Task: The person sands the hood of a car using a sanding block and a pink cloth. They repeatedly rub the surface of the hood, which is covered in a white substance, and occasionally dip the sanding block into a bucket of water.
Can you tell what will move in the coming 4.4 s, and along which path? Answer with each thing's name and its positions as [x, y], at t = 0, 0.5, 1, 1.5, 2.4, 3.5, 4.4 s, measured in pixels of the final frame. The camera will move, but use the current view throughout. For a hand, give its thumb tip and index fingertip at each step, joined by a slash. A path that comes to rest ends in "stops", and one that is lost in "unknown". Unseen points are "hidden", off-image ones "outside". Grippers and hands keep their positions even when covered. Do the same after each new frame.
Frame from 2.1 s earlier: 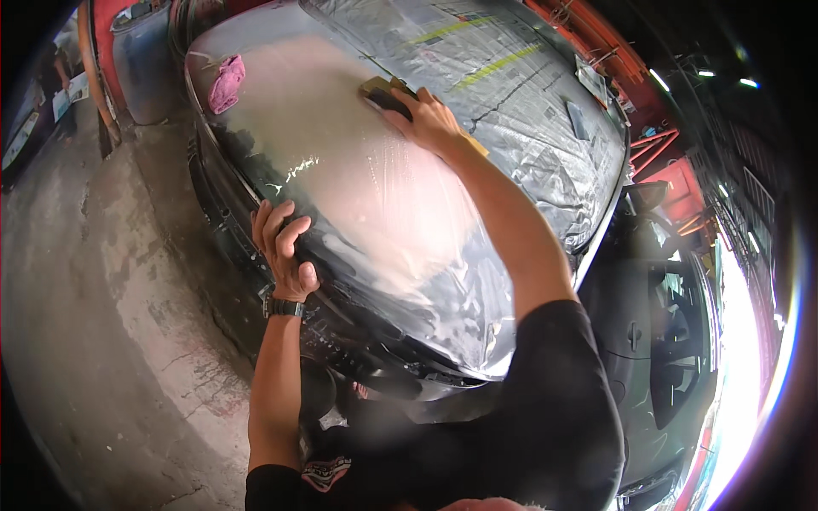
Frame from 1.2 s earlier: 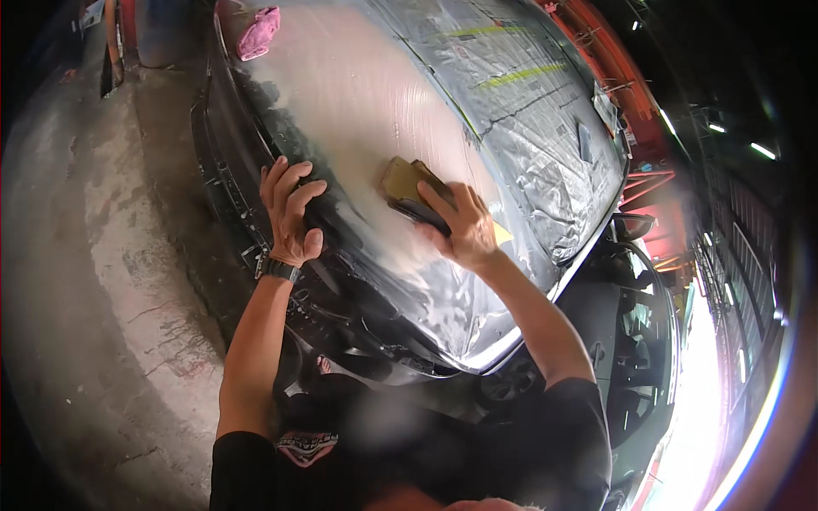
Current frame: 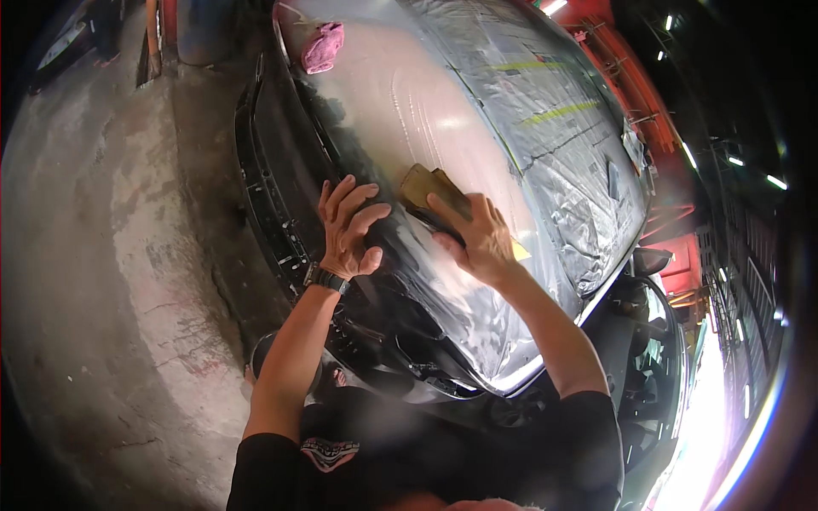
sanding block with yellow sandpaper: [458, 215] [439, 167] [458, 123] [423, 106] [444, 187] [439, 148] [481, 156]
left hand: [387, 246]/[386, 207] [374, 237]/[374, 200] [386, 243]/[389, 200] [384, 250]/[385, 206] [382, 244]/[379, 203] [369, 247]/[369, 202] [378, 253]/[382, 208]
right hand: [432, 227]/[427, 188] [410, 177]/[408, 141] [423, 118]/[428, 91] [388, 99]/[394, 73] [416, 200]/[414, 162] [408, 148]/[417, 115] [457, 164]/[464, 130]

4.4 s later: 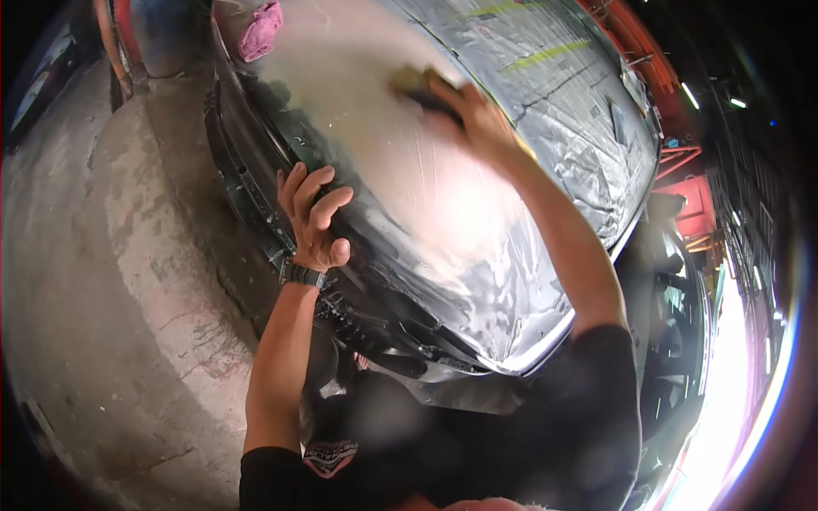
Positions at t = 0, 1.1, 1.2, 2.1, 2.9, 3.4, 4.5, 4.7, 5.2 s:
sanding block with yellow sandpaper: [458, 110] [441, 101] [440, 68] [383, 118] [420, 63] [446, 166] [416, 156] [387, 84] [400, 138]
right hand: [431, 123]/[434, 85] [427, 123]/[427, 84] [416, 68]/[421, 41] [353, 130]/[352, 88] [379, 62]/[389, 38] [420, 189]/[419, 138] [385, 177]/[389, 129] [352, 96]/[356, 61] [374, 162]/[372, 113]

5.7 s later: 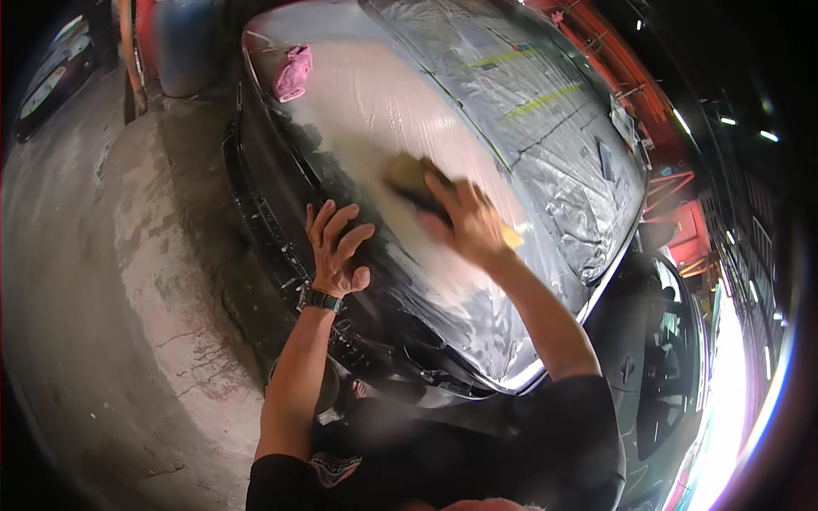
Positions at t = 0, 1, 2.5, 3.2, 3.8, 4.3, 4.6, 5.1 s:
sanding block with yellow sandpaper: [449, 201] [568, 285] [558, 278] [555, 281] [557, 275] stops
left hand: [372, 266]/[371, 226] [392, 226]/[378, 198] [426, 143]/[387, 104] [506, 319]/[490, 261] [374, 70]/[336, 44] [356, 69]/[312, 47] [414, 144]/[358, 107] [475, 248]/[449, 181]
right hand: [423, 220]/[430, 175] [549, 291]/[566, 263] [543, 272]/[557, 249] [541, 273]/[555, 251] [542, 286]/[558, 257] [545, 279]/[558, 255] stops

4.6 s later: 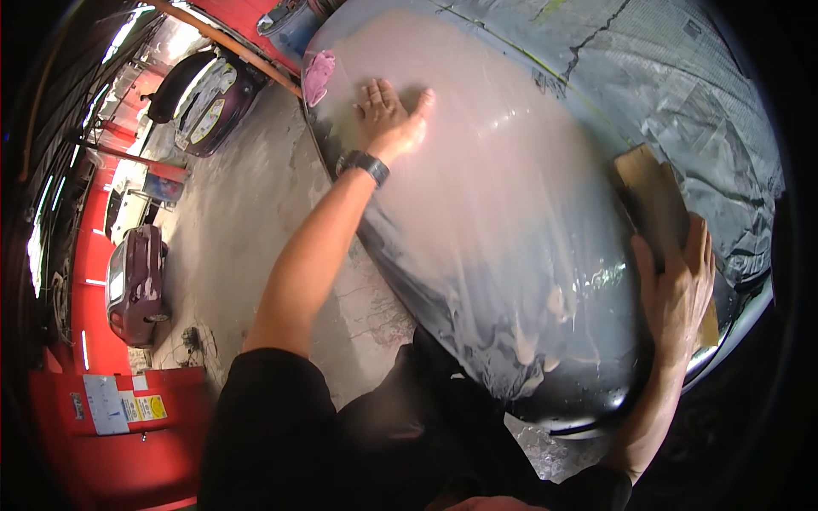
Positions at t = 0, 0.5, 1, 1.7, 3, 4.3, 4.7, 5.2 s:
sanding block with yellow sandpaper: [667, 240] [665, 242] [666, 235] [667, 248] [487, 161] [459, 83] [438, 172] [429, 148]
left hand: [430, 92]/[377, 80] [515, 198]/[465, 118] [409, 10]/[377, 10] [533, 96]/[482, 56] [363, 250]/[382, 199] [363, 243]/[393, 196] stops
right hand: [647, 239]/[664, 193] [646, 242]/[663, 194] [648, 260]/[669, 213] [634, 241]/[659, 193] [469, 188]/[456, 138] [430, 99]/[423, 66] [421, 193]/[399, 161] [422, 174]/[397, 143]

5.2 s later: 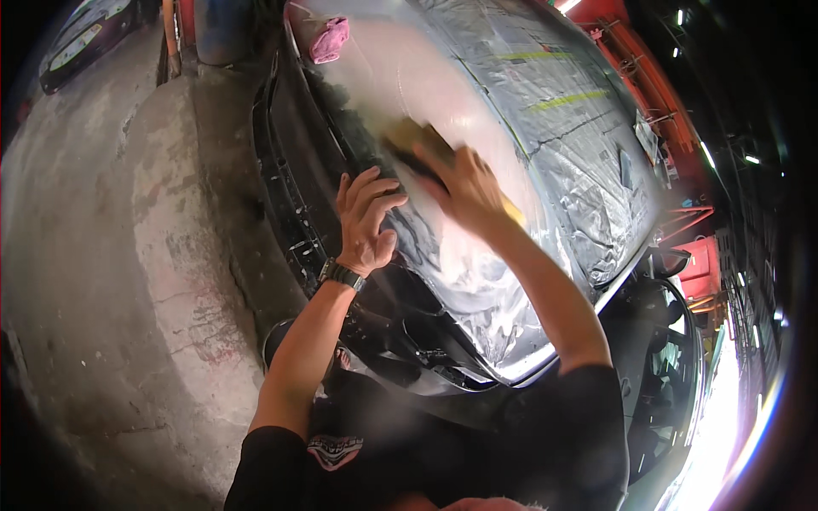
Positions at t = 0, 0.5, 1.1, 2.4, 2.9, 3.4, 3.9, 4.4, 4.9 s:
sanding block with yellow sandpaper: [449, 167] [416, 105] [425, 107] [480, 196] [453, 62] [453, 76] [420, 54] [408, 80] [410, 93]
pink cloth: [329, 40] [329, 40] [329, 40] [329, 40] [374, 25] [468, 26] [336, 19] [329, 14] [327, 13]
left hand: [399, 231]/[402, 199] [400, 229]/[400, 196] [408, 226]/[405, 197] [373, 106]/[369, 58] [376, 32]/[382, 33] [460, 35]/[462, 32] [350, 21]/[344, 12] [341, 16]/[332, 10] [340, 14]/[331, 9]
right hand: [424, 183]/[417, 149] [395, 112]/[392, 85] [401, 105]/[401, 79] [448, 188]/[460, 155] [422, 47]/[433, 34] [399, 48]/[408, 42] [386, 46]/[395, 31] [378, 90]/[381, 61] [383, 110]/[385, 75]

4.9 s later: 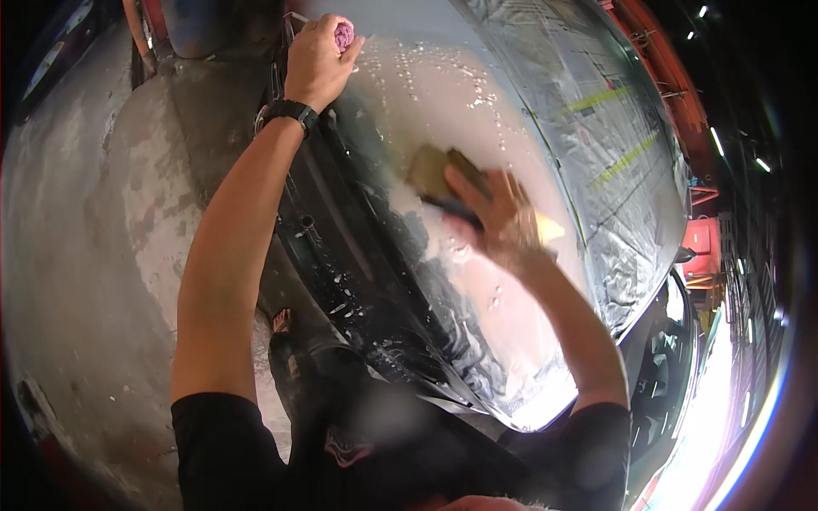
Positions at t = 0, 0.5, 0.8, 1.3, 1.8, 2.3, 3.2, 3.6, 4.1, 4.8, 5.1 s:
sanding block with yellow sandpaper: [481, 202] [479, 207] [456, 77] [486, 84] [494, 92] [501, 116] [492, 180] [496, 115] [501, 93] [483, 156] [500, 82]
pink cloth: [341, 37] [344, 41] [340, 34] [358, 35] [345, 36] [332, 36] [334, 41] [339, 38] [347, 36] [340, 39] [360, 34]
left hand: [360, 37]/[344, 27] [361, 34]/[345, 25] [358, 34]/[345, 25] [372, 39]/[362, 29] [365, 35]/[352, 25] [352, 38]/[338, 27] [350, 38]/[339, 28] [355, 37]/[341, 29] [363, 36]/[351, 27] [354, 41]/[344, 30] [375, 36]/[362, 26]
right hand: [445, 219]/[448, 169] [442, 219]/[446, 170] [411, 70]/[421, 43] [443, 69]/[455, 46] [452, 74]/[463, 51] [461, 111]/[469, 77] [464, 179]/[467, 136] [464, 113]/[471, 85] [470, 82]/[480, 56] [447, 168]/[450, 125] [471, 64]/[483, 48]

